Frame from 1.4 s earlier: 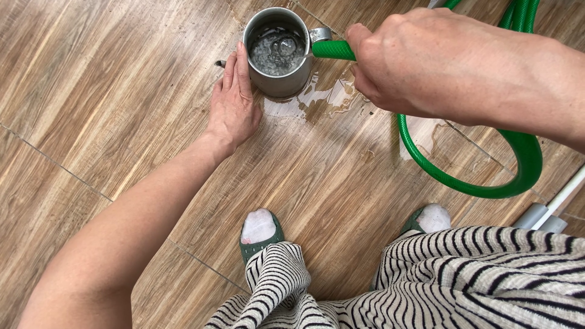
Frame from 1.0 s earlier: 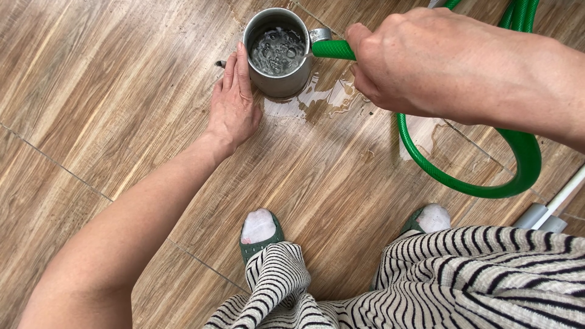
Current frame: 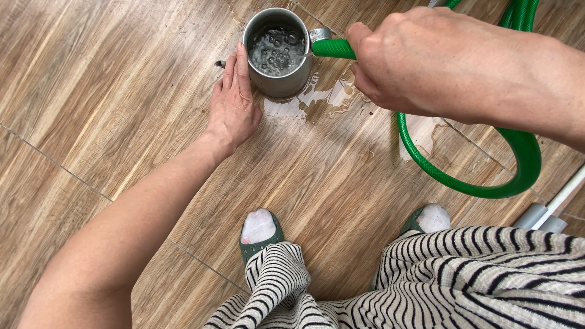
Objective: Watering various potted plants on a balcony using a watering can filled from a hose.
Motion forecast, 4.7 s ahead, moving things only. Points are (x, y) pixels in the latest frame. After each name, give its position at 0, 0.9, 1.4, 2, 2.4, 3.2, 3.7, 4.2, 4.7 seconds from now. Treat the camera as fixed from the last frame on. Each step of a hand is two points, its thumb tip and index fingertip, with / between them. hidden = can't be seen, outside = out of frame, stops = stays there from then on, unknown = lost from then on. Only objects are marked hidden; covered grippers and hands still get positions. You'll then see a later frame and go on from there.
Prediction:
green garden hose: (527, 170) (526, 169) (524, 169) (524, 169) (523, 169) (522, 169) (519, 169) (488, 165) (453, 162)
left hand: (253, 106)/(241, 49) (252, 106)/(240, 50) (254, 106)/(241, 50) (254, 106)/(241, 50) (253, 106)/(241, 50) (253, 105)/(242, 50) (254, 108)/(241, 49) (331, 105)/(290, 64) (333, 77)/(368, 89)
right hand: (357, 67)/(379, 53) (358, 65)/(377, 54) (356, 66)/(375, 53) (356, 65)/(376, 53) (354, 64)/(375, 54) (354, 64)/(374, 52) (353, 61)/(374, 50) (334, 63)/(344, 63) (308, 62)/(302, 69)

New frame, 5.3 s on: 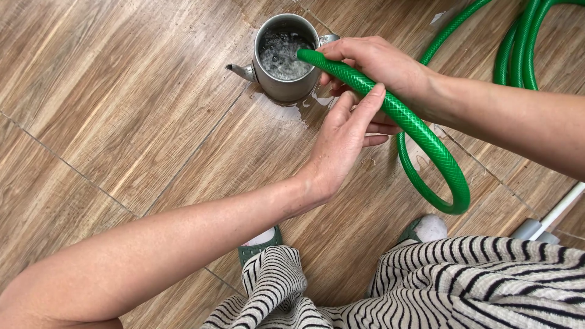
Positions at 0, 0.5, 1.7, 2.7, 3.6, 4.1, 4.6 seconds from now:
green garden hose: (448, 166) (455, 167) (468, 169) (449, 163) stops
left hand: (379, 87)/(381, 107) (409, 103)/(394, 91) (437, 123)/(419, 105) (376, 70)/(368, 78) (375, 65)/(366, 76) (373, 67)/(367, 77) (372, 70)/(362, 79)
right hand: (325, 54)/(313, 73) (337, 35)/(326, 57) (338, 42)/(334, 68) (370, 35)/(361, 23) (389, 47)/(387, 38) (380, 54)/(378, 46) (371, 59)/(370, 52)

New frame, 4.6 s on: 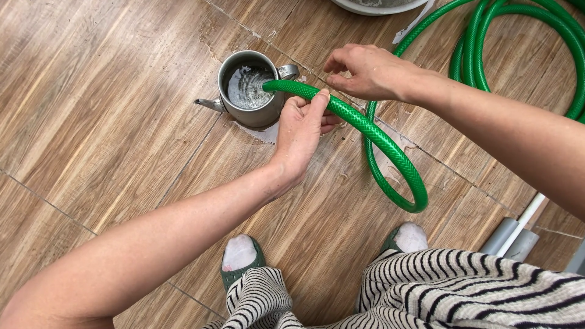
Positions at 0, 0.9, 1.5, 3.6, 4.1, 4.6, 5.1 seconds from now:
green garden hose: (407, 168) (407, 169) (445, 171) (464, 137) (490, 79) stops
left hand: (325, 89)/(320, 98) (328, 91)/(322, 98) (449, 87)/(426, 87) (427, 36)/(414, 20) (191, 70)/(183, 63) (187, 94)/(203, 100) (197, 97)/(208, 93)
right hand: (328, 79)/(328, 73) (325, 82)/(324, 75) (416, 34)/(422, 21) unknown

